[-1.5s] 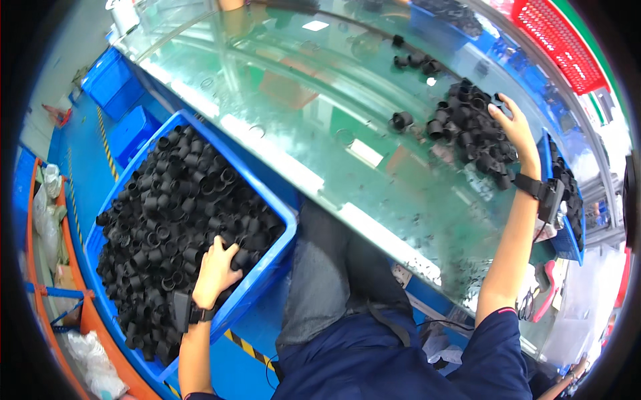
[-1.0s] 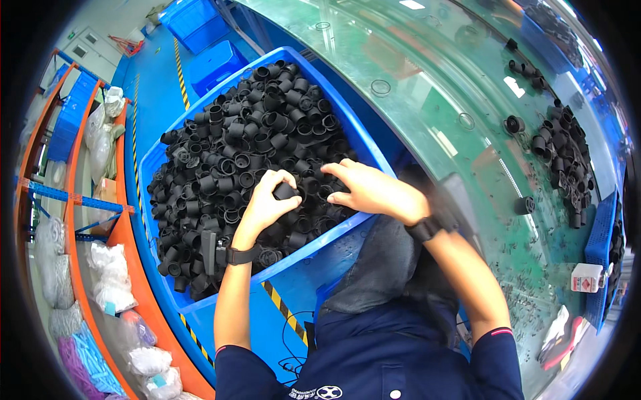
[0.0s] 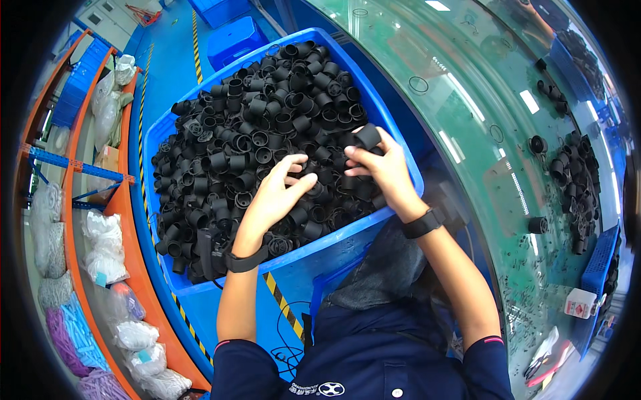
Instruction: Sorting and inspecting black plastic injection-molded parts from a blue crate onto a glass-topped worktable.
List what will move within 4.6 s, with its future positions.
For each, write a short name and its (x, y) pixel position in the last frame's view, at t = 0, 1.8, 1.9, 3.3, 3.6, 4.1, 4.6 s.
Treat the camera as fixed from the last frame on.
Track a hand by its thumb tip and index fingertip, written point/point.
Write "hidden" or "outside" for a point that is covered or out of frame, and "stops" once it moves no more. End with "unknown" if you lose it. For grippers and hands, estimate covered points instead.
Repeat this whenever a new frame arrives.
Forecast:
handful of black plastic cups: hidden (352, 163) (358, 168) hidden hidden (296, 229) (307, 198)
left hand: (313, 179)/(306, 156) (346, 151)/(337, 166) (353, 154)/(343, 171) (272, 220)/(267, 201) (273, 224)/(274, 214) (282, 223)/(273, 205) (264, 213)/(259, 202)
right hand: (346, 151)/(351, 136) (536, 207)/(545, 165) (505, 212)/(513, 160) (313, 228)/(300, 208) (309, 239)/(290, 209) (308, 246)/(290, 220) (308, 210)/(301, 190)

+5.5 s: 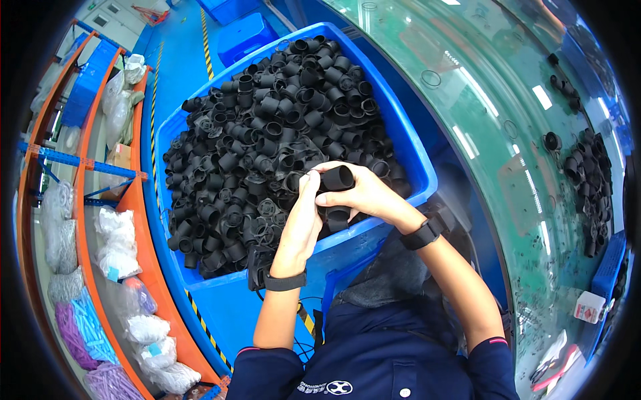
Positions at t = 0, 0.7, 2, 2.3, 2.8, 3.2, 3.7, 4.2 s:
handful of black plastic cups: (335, 184) (332, 154) hidden hidden hidden hidden hidden hidden
left hand: (308, 173)/(331, 170) (312, 163)/(308, 152) (342, 207)/(340, 177) (341, 190)/(334, 162) (315, 188)/(306, 155) (344, 204)/(335, 165) (340, 201)/(334, 166) (336, 200)/(334, 169)
right hand: (321, 201)/(314, 174) (324, 166)/(325, 143) (625, 180)/(624, 173) (434, 201)/(434, 177) (350, 206)/(340, 151) (349, 198)/(330, 153) (343, 191)/(335, 159) (348, 191)/(338, 160)

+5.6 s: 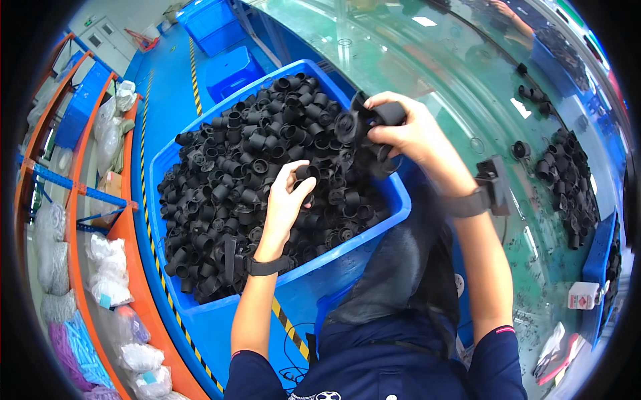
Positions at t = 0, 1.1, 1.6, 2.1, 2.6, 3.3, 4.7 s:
single black plastic cup: hidden hidden (511, 234) (500, 247) (586, 199) hidden hidden
handful of black plastic cups: hidden hidden hidden hidden (351, 205) (327, 183) (426, 100)
left hand: (314, 181)/(310, 165) (353, 224)/(346, 182) (350, 225)/(359, 188) (355, 225)/(360, 187) (359, 223)/(360, 192) (337, 181)/(335, 171) (437, 118)/(423, 84)
right hand: (375, 133)/(370, 111) (600, 153)/(601, 152) (544, 191)/(556, 167) (505, 247)/(513, 231) (585, 199)/(591, 187) (441, 196)/(434, 171) (435, 88)/(442, 76)

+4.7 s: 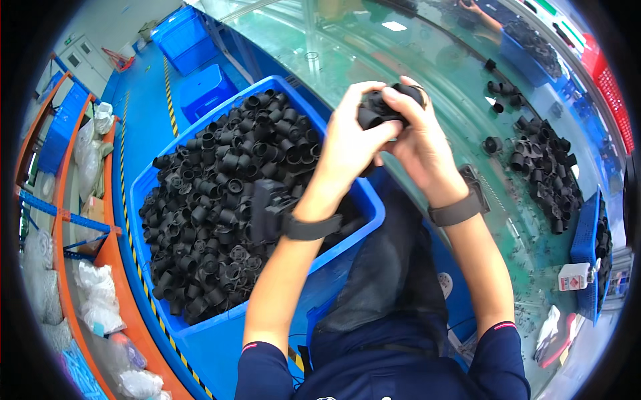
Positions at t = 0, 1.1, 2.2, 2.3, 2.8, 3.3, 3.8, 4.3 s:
handful of black plastic cups: (388, 108) (505, 132) hidden hidden hidden hidden hidden hidden
single black plastic cup: hidden (405, 74) (405, 74) (407, 76) (509, 90) hidden hidden hidden
handful of black plastic cups: hidden hidden hidden hidden (333, 231) (334, 231) (352, 224) (322, 213)
left hand: (400, 125)/(385, 93) (374, 142)/(374, 130) (338, 234)/(332, 213) (343, 238)/(337, 216) (336, 240)/(334, 226) (338, 238)/(338, 223) (358, 232)/(357, 218) (329, 197)/(332, 201)
right hand: (394, 97)/(404, 82) (492, 138)/(500, 123) (400, 60)/(395, 36) (402, 78)/(399, 52) (501, 86)/(503, 69) (379, 169)/(363, 139) stops

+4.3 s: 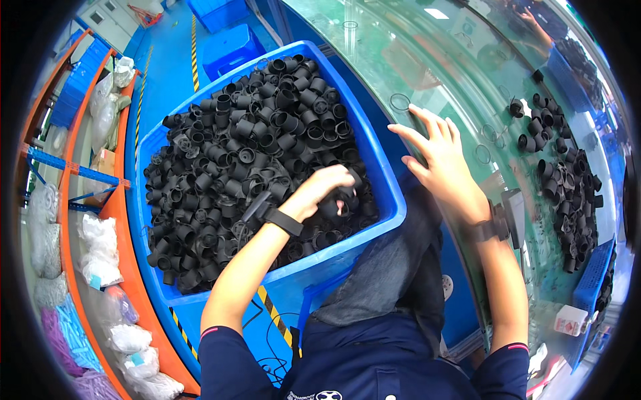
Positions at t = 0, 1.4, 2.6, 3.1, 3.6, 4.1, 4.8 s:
handful of black plastic cups: (340, 197) (352, 171) (579, 138) hidden hidden hidden hidden
left hand: (352, 181)/(353, 185) (323, 133)/(362, 145) (317, 174)/(314, 159) (297, 185)/(278, 147) (305, 167)/(291, 131) (327, 174)/(314, 124) (315, 161)/(308, 130)
right hand: (409, 158)/(397, 126) (340, 185)/(340, 150) (571, 134)/(586, 125) (530, 109)/(528, 91) (452, 145)/(454, 116) (455, 141)/(456, 115) (455, 140)/(456, 115)

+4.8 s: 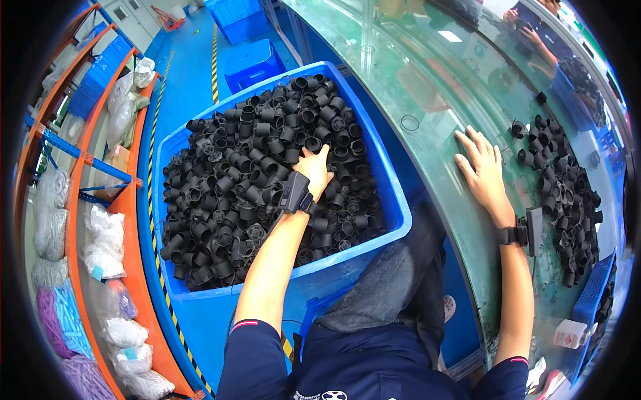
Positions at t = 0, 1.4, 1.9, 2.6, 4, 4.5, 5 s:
large sheet of joined black molded cups: (316, 160) (268, 172) (246, 130) (402, 44) (552, 141) (542, 142) (542, 142)
left hand: (329, 176)/(325, 146) (237, 207)/(223, 177) (161, 176)/(167, 134) outside (507, 153)/(512, 108) (393, 148)/(398, 129) (292, 185)/(268, 145)
right hand: (459, 159)/(460, 136) (459, 159)/(461, 137) (453, 159)/(459, 136) (407, 154)/(422, 88) (527, 157)/(531, 136) (500, 162)/(507, 134) (506, 146)/(509, 128)

